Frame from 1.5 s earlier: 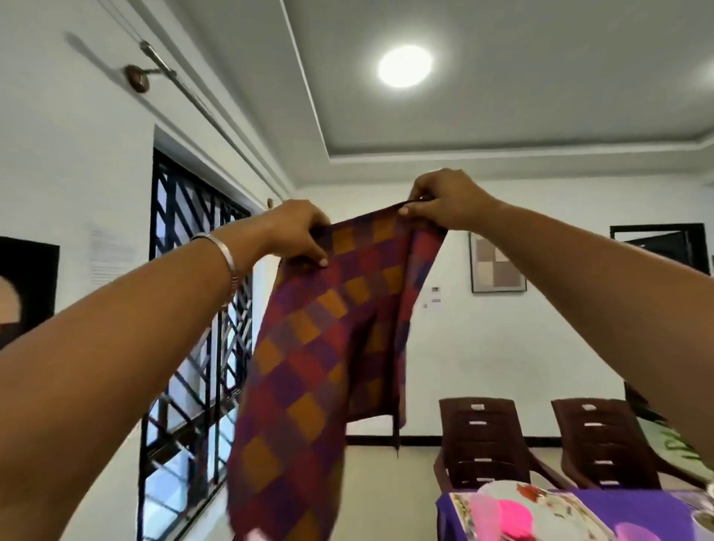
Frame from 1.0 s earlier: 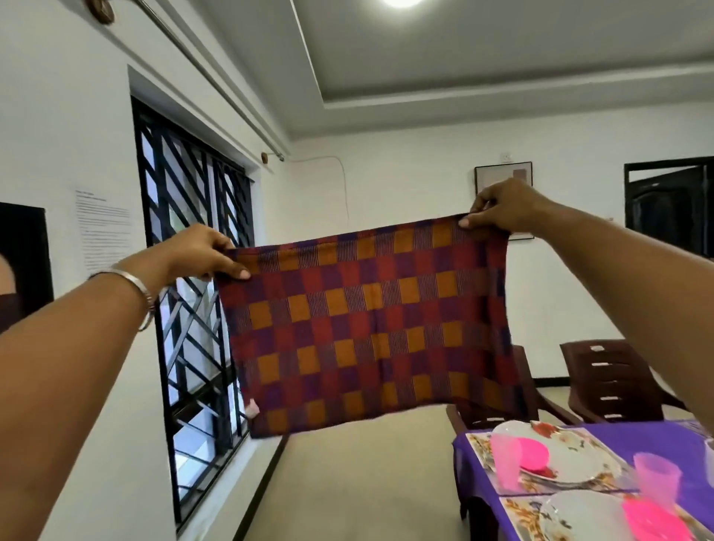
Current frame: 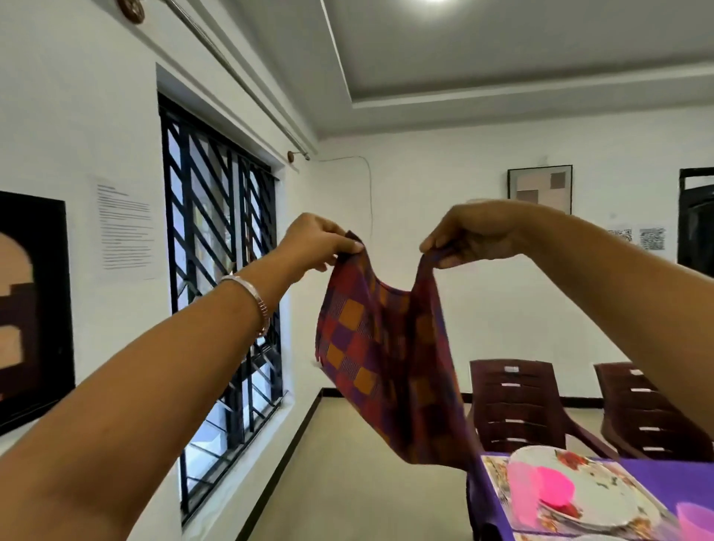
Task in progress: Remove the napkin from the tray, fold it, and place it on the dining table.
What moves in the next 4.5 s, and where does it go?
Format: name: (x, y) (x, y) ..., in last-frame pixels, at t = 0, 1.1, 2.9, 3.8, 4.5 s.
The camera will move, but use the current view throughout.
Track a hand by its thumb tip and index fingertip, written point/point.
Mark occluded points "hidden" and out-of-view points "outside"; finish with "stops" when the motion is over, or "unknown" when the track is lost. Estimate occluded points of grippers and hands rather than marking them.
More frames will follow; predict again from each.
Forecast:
checkered cloth napkin: (390, 363) (352, 342) (398, 369) (458, 327) (440, 359)
left hand: (361, 247)/(349, 247) (314, 208)/(320, 226) (323, 252)/(367, 288) (362, 353)/(378, 349) (349, 347)/(352, 336)
right hand: (438, 244)/(426, 251) (402, 277)/(412, 285) (383, 223)/(403, 224) (450, 218)/(472, 221) (448, 256)/(464, 258)

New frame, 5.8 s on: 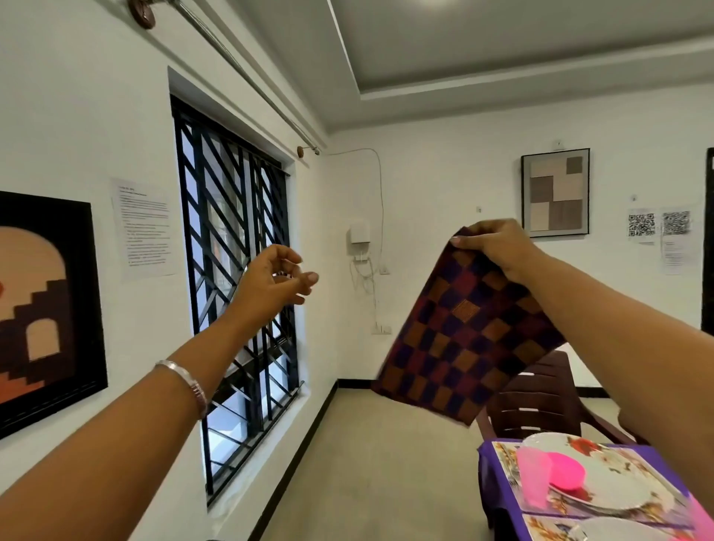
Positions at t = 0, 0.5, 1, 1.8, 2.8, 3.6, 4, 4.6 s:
checkered cloth napkin: (466, 331) (425, 376) (402, 354) (370, 290) (362, 262) (349, 272) (355, 278) (358, 291)
left hand: (315, 276)/(301, 264) (411, 333)/(391, 313) (306, 341)/(309, 336) (304, 290)/(291, 224) (259, 256)/(262, 247) (237, 246)/(252, 244) (260, 266)/(267, 259) (261, 273)/(264, 262)
right hand: (451, 241)/(457, 240) (415, 258)/(419, 252) (447, 254)/(453, 264) (432, 286)/(435, 223) (459, 223)/(439, 221) (437, 240)/(435, 230) (454, 242)/(442, 232) (448, 252)/(442, 244)

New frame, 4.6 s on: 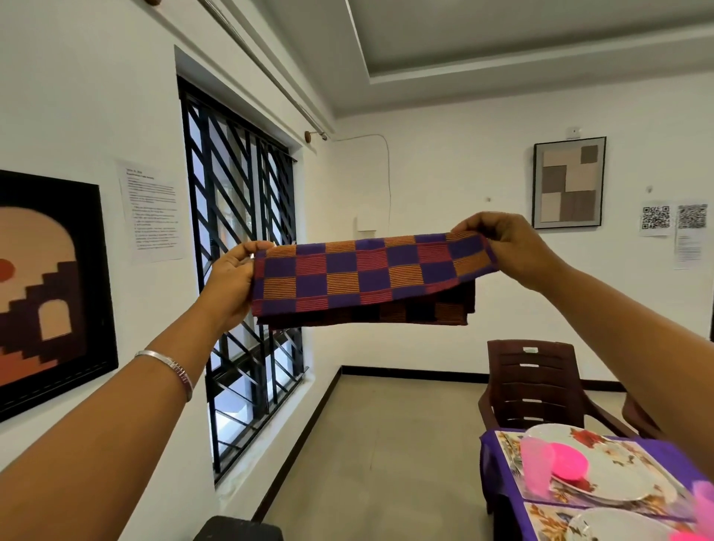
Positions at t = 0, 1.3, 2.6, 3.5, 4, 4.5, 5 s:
checkered cloth napkin: (368, 279) (374, 338) outside outside outside (646, 536) outside
left hand: (270, 259)/(273, 248) (315, 251)/(318, 238) (309, 467)/(336, 454) (348, 508)/outside (479, 498)/(517, 533) (629, 508)/(642, 531) outside
right hand: (461, 242)/(455, 233) (419, 344)/(424, 346) (359, 539)/(354, 480) outside/(405, 475) (521, 524)/(538, 486) (642, 531)/(667, 484) outside

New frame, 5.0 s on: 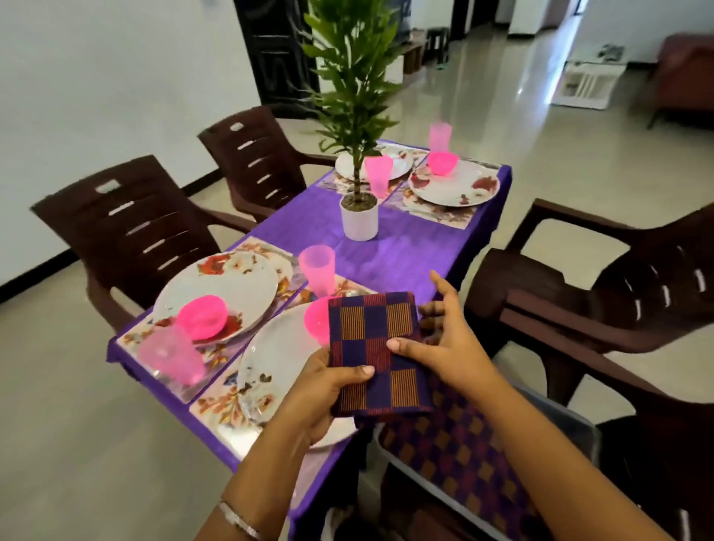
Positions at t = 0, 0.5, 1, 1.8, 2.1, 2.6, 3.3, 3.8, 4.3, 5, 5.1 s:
checkered cloth napkin: (377, 354) (395, 282) (410, 276) (414, 277) (402, 276) stops
checkered cloth napkin: (463, 457) (463, 457) (463, 457) (463, 457) (463, 457) (463, 457) (474, 437) (470, 438) (522, 432) (403, 327) (348, 337)
left hand: (373, 373)/(371, 346) (389, 276)/(370, 253) (388, 271)/(390, 249) (404, 257)/(412, 249) (421, 265)/(415, 248) (433, 279)/(438, 253) (450, 441)/(454, 420) (459, 459)/(455, 427) (521, 410)/(493, 381) (367, 242)/(350, 203) (278, 243)/(276, 213)
right hand: (388, 345)/(426, 270) (388, 311)/(411, 274) (406, 293)/(429, 277) (419, 273)/(435, 260) (420, 275)/(436, 260) (449, 307)/(458, 294) (503, 420)/(511, 408) (490, 402)/(494, 399) (504, 381)/(483, 373) (387, 203)/(382, 192) (357, 206)/(347, 190)

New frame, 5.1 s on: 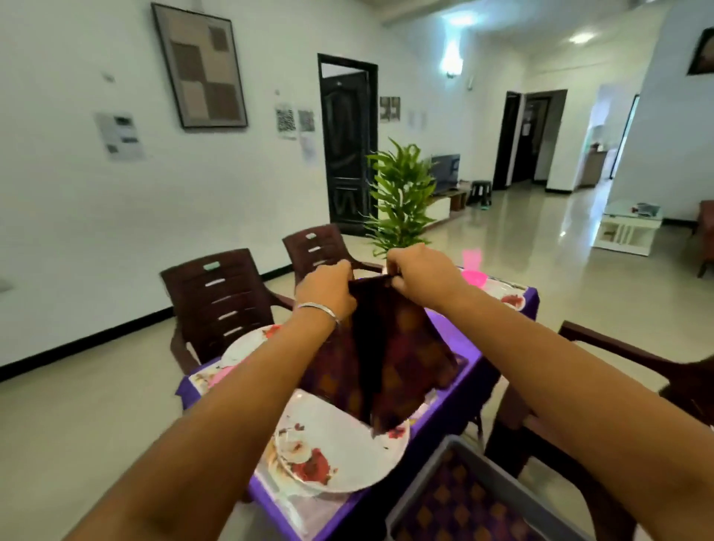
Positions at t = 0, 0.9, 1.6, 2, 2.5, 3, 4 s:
checkered cloth napkin: (379, 351) outside outside outside outside outside outside
left hand: (346, 294)/(347, 278) outside outside outside outside outside outside
right hand: (395, 277)/(390, 268) (170, 318)/(164, 308) (110, 376)/(107, 357) outside outside outside outside

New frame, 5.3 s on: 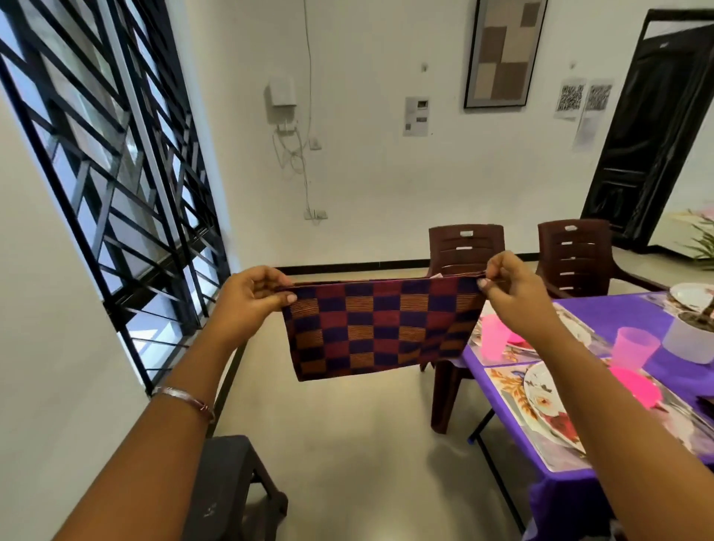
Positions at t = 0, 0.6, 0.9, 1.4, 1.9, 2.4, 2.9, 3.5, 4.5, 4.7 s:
checkered cloth napkin: (382, 323) (386, 274) (384, 247) (392, 215) (396, 240) (394, 232) (401, 237) (390, 259) (382, 408) (374, 451)
left hand: (291, 300)/(289, 287) (280, 247)/(282, 241) (305, 252)/(281, 188) (285, 205)/(279, 182) (271, 204)/(271, 191) (263, 212)/(281, 206) (266, 204)/(282, 197) (296, 202)/(335, 170) (336, 332)/(352, 382) (351, 405)/(365, 415)
right hand: (484, 283)/(485, 283) (478, 251)/(476, 229) (474, 237)/(472, 210) (504, 198)/(517, 158) (539, 192)/(528, 194) (540, 196)/(516, 198) (552, 186)/(537, 183) (485, 277)/(489, 247) (391, 377)/(383, 356) (382, 423)/(376, 397)

